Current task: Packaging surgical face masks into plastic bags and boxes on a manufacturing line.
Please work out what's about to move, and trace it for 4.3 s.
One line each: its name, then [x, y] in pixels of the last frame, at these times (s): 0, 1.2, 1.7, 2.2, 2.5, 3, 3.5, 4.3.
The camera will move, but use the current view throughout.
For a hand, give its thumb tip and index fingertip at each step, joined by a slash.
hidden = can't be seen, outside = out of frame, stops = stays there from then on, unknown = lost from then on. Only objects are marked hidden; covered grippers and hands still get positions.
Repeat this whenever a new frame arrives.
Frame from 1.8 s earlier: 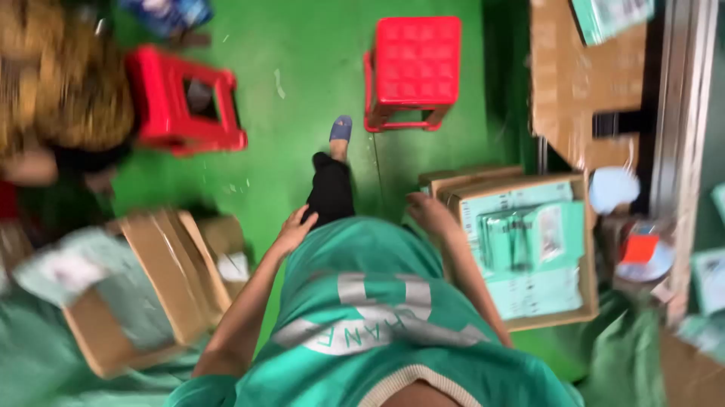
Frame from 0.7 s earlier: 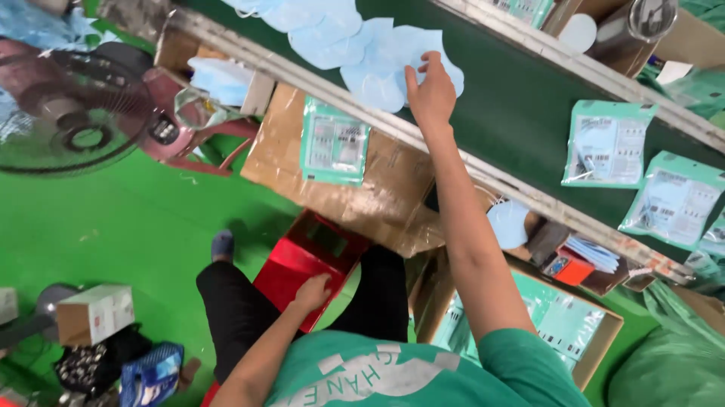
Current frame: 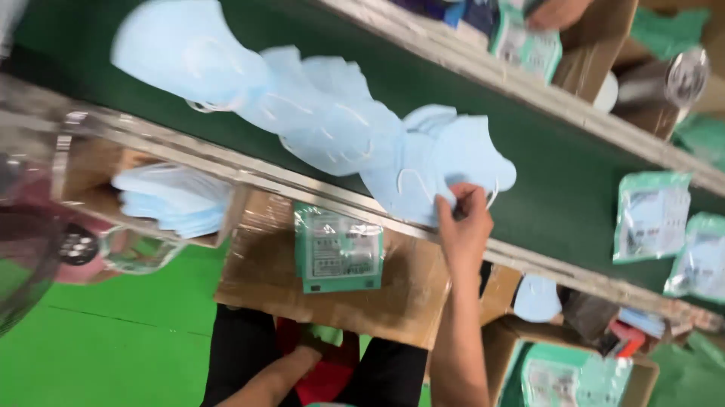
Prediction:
stack of blue face masks: [439, 164] [420, 332] [402, 332] [405, 325] [404, 325] [423, 284] [344, 296] [357, 300]
green printed plastic bag: [340, 249] [340, 249] [340, 249] [340, 249] [340, 249] [340, 249] [325, 238] [324, 252]
left hand: [318, 317]/[327, 307] [388, 328]/[408, 323] [387, 343]/[395, 303] [388, 332]/[387, 290] [390, 337]/[396, 297] [335, 311]/[344, 299] [319, 286]/[328, 271] [330, 293]/[334, 288]
right hand: [441, 198]/[455, 193] [428, 337]/[430, 310] [386, 340]/[435, 314] [393, 332]/[436, 303] [383, 342]/[435, 310] [430, 295]/[430, 288] [371, 295]/[371, 279] [374, 298]/[391, 285]

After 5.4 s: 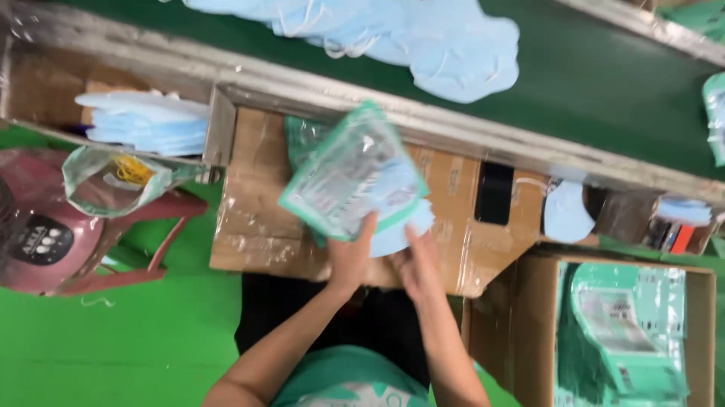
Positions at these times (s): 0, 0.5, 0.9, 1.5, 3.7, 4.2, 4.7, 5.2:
stack of blue face masks: [394, 210] [412, 210] [413, 221] [414, 247] hidden hidden hidden hidden
green printed plastic bag: [355, 173] [410, 206] [427, 255] [419, 241] hidden hidden hidden hidden
stack of blue face masks: hidden hidden hidden hidden hidden [494, 263] [447, 247] [444, 252]
left hand: [375, 216]/[369, 202] [430, 306]/[434, 296] [429, 272]/[431, 249] [385, 237]/[382, 227] unknown
right hand: [411, 226]/[411, 209] [437, 233]/[437, 222] [428, 262]/[438, 250] [470, 238]/[501, 219] [528, 217]/[532, 198] [477, 256]/[487, 239] [440, 259]/[491, 215] [431, 272]/[474, 228]

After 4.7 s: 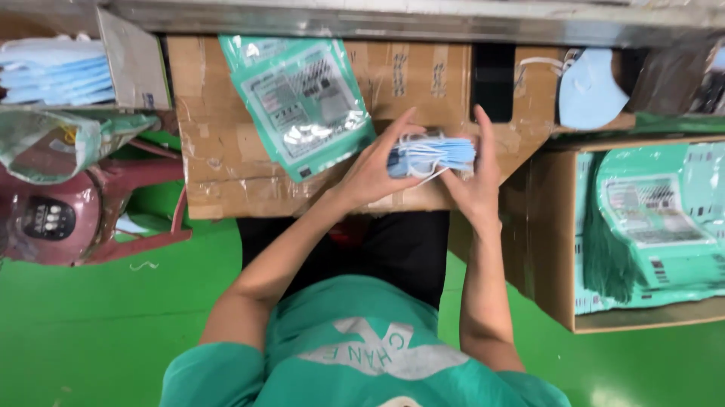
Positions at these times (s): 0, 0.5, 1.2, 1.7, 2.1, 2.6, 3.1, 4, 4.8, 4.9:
stack of blue face masks: [432, 156] [433, 162] [424, 144] [354, 161] [376, 158] [343, 171] [356, 188] [360, 112] [349, 171] [358, 177]
green printed plastic bag: [304, 107] [304, 107] [304, 107] [298, 98] [304, 101] [273, 101] [328, 108] [347, 103] [344, 166] [351, 173]
left hand: [423, 185]/[411, 106] [426, 181]/[414, 124] [374, 164]/[365, 129] [324, 158]/[326, 142] [333, 163]/[337, 147] [304, 144]/[303, 136] [330, 160]/[328, 142] [381, 218]/[390, 207] [286, 154]/[288, 141] [284, 154]/[284, 144]
right hand: [427, 171]/[480, 107] [419, 187]/[464, 128] [443, 148]/[444, 129] [373, 146]/[370, 137] [401, 139]/[393, 123] [353, 161]/[365, 153] [366, 157]/[381, 129] [399, 141]/[400, 118] [424, 131]/[428, 125] [429, 130]/[429, 132]

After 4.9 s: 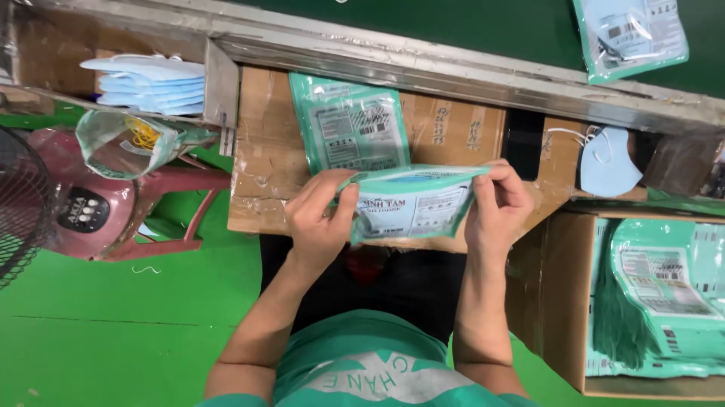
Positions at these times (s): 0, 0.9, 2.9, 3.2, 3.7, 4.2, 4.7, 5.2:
stack of blue face masks: [408, 208] [380, 210] hidden hidden hidden hidden hidden hidden
green printed plastic bag: [410, 203] [376, 211] hidden hidden hidden hidden hidden hidden
stack of blue face masks: hidden hidden [418, 14] [471, 192] [445, 193] [430, 175] [413, 165] [395, 153]
single blue face mask: hidden hidden hidden hidden hidden hidden [437, 207] [432, 193]
left hand: [348, 179]/[349, 170] [359, 192]/[357, 189] [432, 44]/[441, 21] [448, 220]/[458, 161] [430, 217]/[428, 166] [419, 204]/[408, 185] [397, 186]/[399, 177] [381, 178]/[383, 167]
right hand: [474, 175]/[474, 177] [424, 213]/[431, 206] [501, 163]/[516, 136] [458, 194]/[468, 171] [422, 220]/[470, 166] [440, 188]/[439, 190] [483, 198]/[473, 184] [497, 201]/[483, 183]

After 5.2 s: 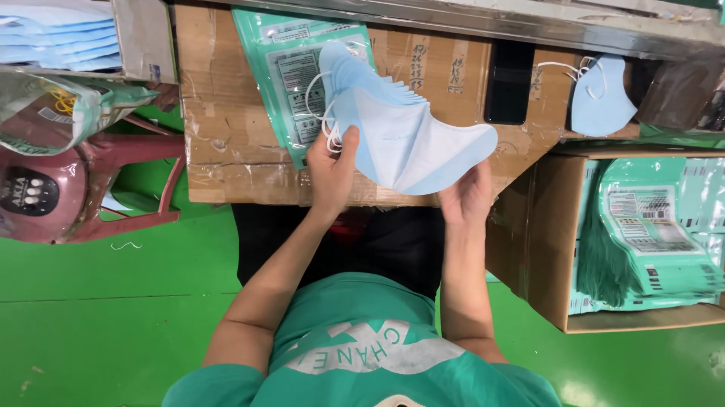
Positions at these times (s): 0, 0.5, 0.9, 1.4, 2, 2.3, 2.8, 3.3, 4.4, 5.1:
stack of blue face masks: [368, 102] [422, 149] [414, 155] [420, 175] [423, 177] [429, 149] [459, 156] [373, 173] [400, 108] [372, 168]
single blue face mask: [413, 145] [416, 172] [443, 147] [471, 121] hidden hidden hidden hidden hidden hidden
green printed plastic bag: [308, 93] [308, 93] [308, 93] [308, 93] [308, 93] [308, 93] [320, 90] [326, 100] [406, 86] [422, 180]
left hand: [355, 132]/[356, 119] [378, 169]/[401, 132] [403, 174]/[396, 127] [404, 181]/[405, 156] [409, 181]/[396, 122] [390, 173]/[386, 135] [325, 155]/[333, 140] [348, 147]/[350, 134] [400, 175]/[400, 179] [311, 136]/[312, 130]
right hand: [484, 149]/[468, 129] [443, 160]/[483, 115] [421, 160]/[420, 139] [490, 140]/[488, 141] [407, 181]/[456, 128] [449, 153]/[450, 136] [441, 141]/[429, 137] [382, 160]/[384, 154] [414, 151]/[403, 145] [472, 168]/[500, 149]

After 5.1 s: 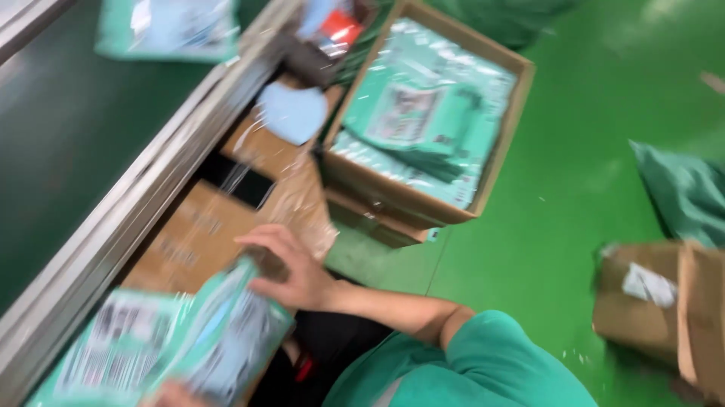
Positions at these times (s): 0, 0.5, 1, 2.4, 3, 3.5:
green printed plastic bag: [224, 339] [278, 291] [251, 342] [141, 46] [141, 46] hidden
stack of blue face masks: hidden hidden hidden outside [254, 252] [265, 282]
right hand: [249, 282]/[240, 258] [248, 291]/[250, 280] [261, 329]/[254, 320] [238, 233]/[227, 233] [268, 261]/[245, 235] [270, 298]/[247, 244]

